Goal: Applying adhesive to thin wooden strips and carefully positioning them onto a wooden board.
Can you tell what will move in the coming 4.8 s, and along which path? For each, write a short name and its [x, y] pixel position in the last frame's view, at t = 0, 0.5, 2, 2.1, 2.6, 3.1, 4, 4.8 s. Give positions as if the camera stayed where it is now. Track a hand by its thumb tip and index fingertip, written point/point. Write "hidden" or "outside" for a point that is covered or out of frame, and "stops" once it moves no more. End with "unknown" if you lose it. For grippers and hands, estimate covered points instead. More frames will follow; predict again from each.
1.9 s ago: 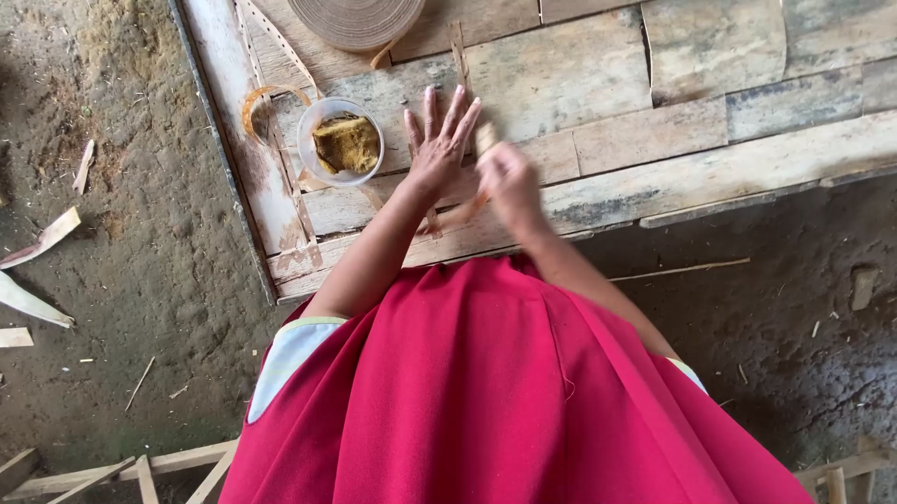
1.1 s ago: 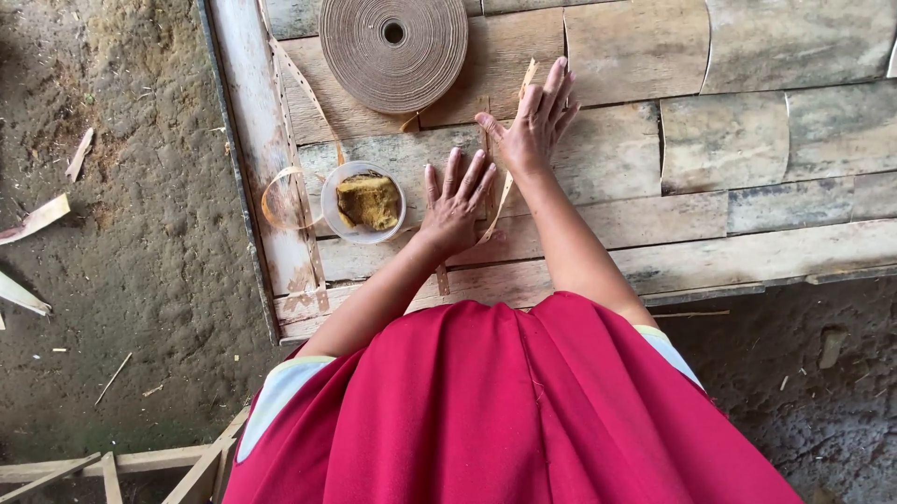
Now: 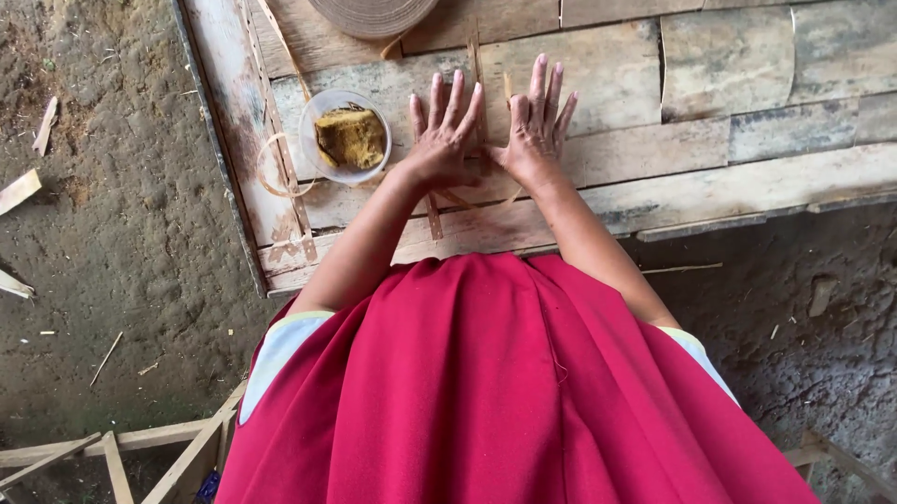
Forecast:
thin perforated brown strip: [498, 203] [484, 198] [261, 177] [175, 217] [333, 218] [580, 233] [548, 292] [549, 287]
left hand: [476, 181]/[479, 87] [489, 167]/[491, 107] [193, 191]/[202, 218] [137, 206]/[166, 221] [398, 182]/[414, 159] [578, 171]/[587, 157] [573, 148]/[569, 143] [569, 144]/[569, 137]
right hand: [484, 147]/[513, 101] [496, 127]/[489, 99] [348, 199]/[315, 153] [351, 174]/[290, 133] [488, 108]/[495, 92] [635, 176]/[620, 185] [590, 247]/[582, 253] [581, 240]/[576, 249]

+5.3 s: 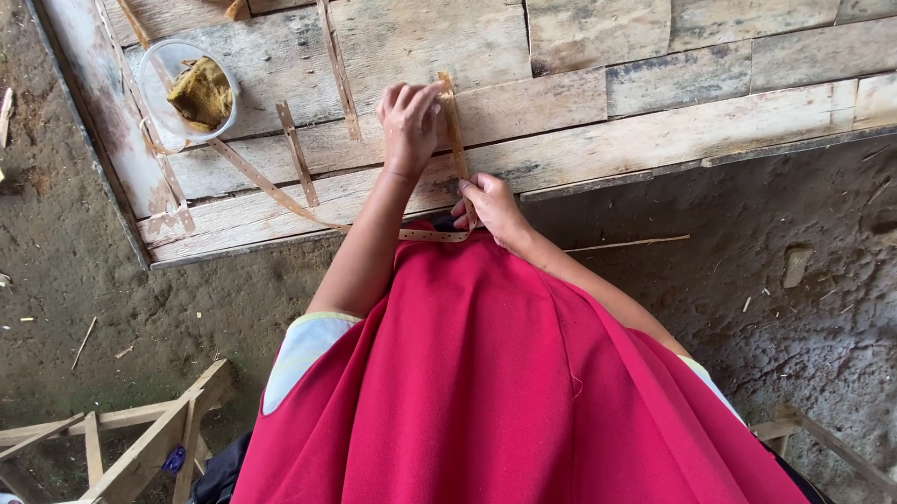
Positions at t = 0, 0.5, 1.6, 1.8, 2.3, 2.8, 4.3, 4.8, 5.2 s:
thin perforated brown strip: [435, 235] [435, 236] [431, 235] [430, 235] [431, 235] [425, 232] [343, 180] [344, 186] [350, 181]
left hand: [436, 104]/[443, 85] [449, 120]/[450, 92] [459, 122]/[460, 94] [461, 125]/[462, 97] [457, 128]/[458, 95] [464, 147]/[462, 93] [448, 163]/[434, 92] [461, 178]/[435, 93] [471, 172]/[452, 75]
right hand: [464, 185]/[458, 194] [464, 186]/[459, 195] [461, 189]/[458, 199] [461, 189]/[458, 198] [463, 190]/[459, 199] [462, 189]/[460, 200] [447, 96]/[488, 46] [451, 114]/[484, 44] [463, 165]/[490, 101]

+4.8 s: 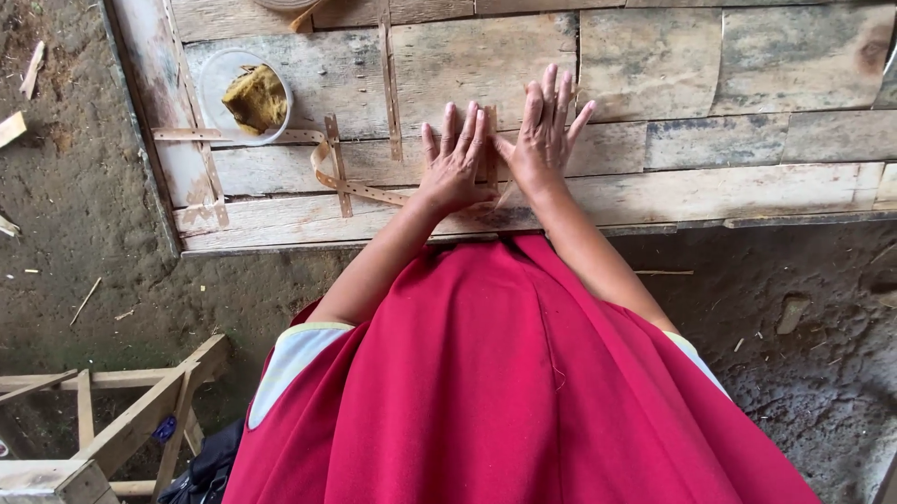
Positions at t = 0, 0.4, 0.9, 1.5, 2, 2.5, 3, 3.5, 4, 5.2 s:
clear plastic cup with yellow sponge: [245, 97] [245, 97] [245, 97] [254, 108] [426, 85] [514, 142] stops
thin perforated brown strip: [378, 195] [388, 191] [382, 212] [303, 171] [404, 174] [505, 163] [515, 160] [494, 151] [480, 147] [500, 221]
left hand: [493, 197]/[479, 114] [505, 193]/[499, 99] [497, 186]/[509, 149] [302, 215]/[323, 228] [396, 197]/[408, 208] [476, 180]/[485, 199] [469, 182]/[484, 198] [478, 162]/[481, 189] [475, 152]/[481, 173] [538, 217]/[531, 157]
right hand: [489, 135]/[535, 74] [497, 186]/[534, 130] [486, 159]/[491, 132] [304, 103]/[308, 82] [485, 109]/[494, 99] [641, 102]/[637, 101] [678, 72]/[669, 74] [712, 52]/[742, 23] [490, 178]/[491, 137] [600, 54]/[610, 15]

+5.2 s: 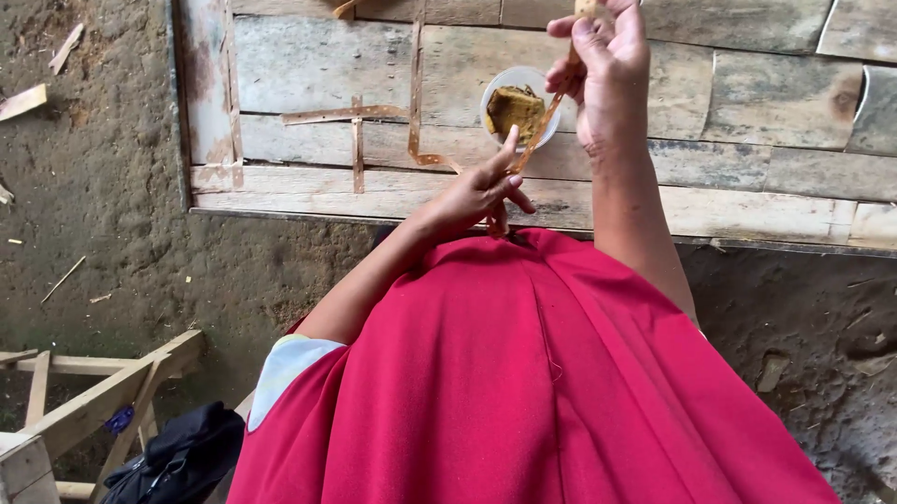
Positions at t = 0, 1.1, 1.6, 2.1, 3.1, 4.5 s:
large roll of brown tape: hidden outside [326, 4] [245, 17] [252, 11] [252, 11]
thin perforated brown strip: [484, 179] [389, 149] [382, 154] [370, 132] [403, 95] [410, 130]
left hand: [519, 178]/[515, 129] [353, 12]/outside [331, 14]/outside [248, 29]/outside outside/[364, 19] outside
right hand: [582, 22]/outside [388, 27]/outside [396, 28]/outside [384, 7]/outside [321, 11]/outside [343, 65]/[380, 38]

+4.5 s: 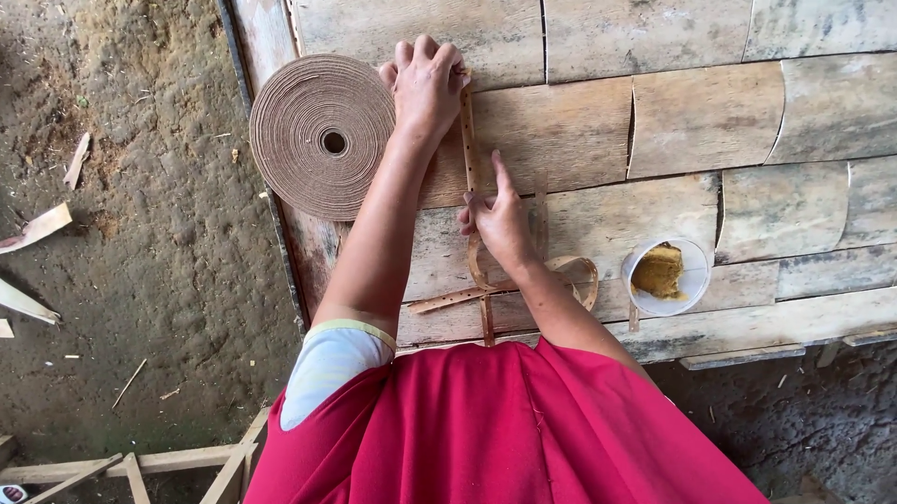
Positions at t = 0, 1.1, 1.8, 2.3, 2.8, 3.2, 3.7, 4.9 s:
thin perforated brown strip: [554, 266] [554, 265] [559, 262] [561, 262] [565, 263] [568, 259] [573, 259] [609, 222]
left hand: [463, 75]/[454, 68] [472, 115]/[469, 78] [478, 151]/[475, 76] [474, 150]/[485, 122] [492, 182]/[486, 122] [497, 189]/[492, 143] [504, 210]/[492, 143] [491, 219]/[493, 142]
right hand: [466, 198]/[500, 153] [473, 202]/[500, 154] [473, 212]/[500, 167] [475, 212]/[502, 166] [485, 215]/[507, 169] [488, 211]/[511, 167] [490, 224]/[503, 211] [472, 109]/[500, 95]

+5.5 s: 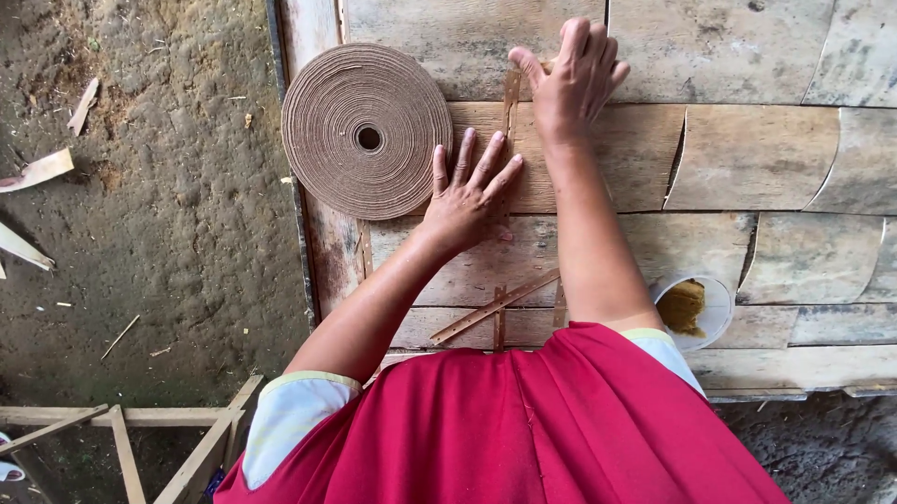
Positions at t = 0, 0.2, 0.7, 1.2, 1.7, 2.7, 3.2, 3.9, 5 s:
thin perforated brown strip: [540, 283] [548, 276] [550, 264] [538, 286] [685, 335] [617, 292] [640, 361] [705, 342] [547, 238]
left hand: [507, 228]/[516, 157] [491, 213]/[510, 149] [509, 231]/[521, 127] [569, 178]/[568, 119] [668, 340]/[680, 329] [617, 300]/[609, 310] [692, 323]/[680, 357] [690, 356]/[708, 332] [546, 37]/[548, 32]
right hand: [505, 45]/[566, 30] [503, 88]/[563, 60] [516, 174]/[558, 141] [530, 226]/[563, 214] [809, 298]/[816, 298] [616, 310]/[638, 280] [613, 305]/[637, 262] [759, 324]/[714, 299] [551, 187]/[549, 191]

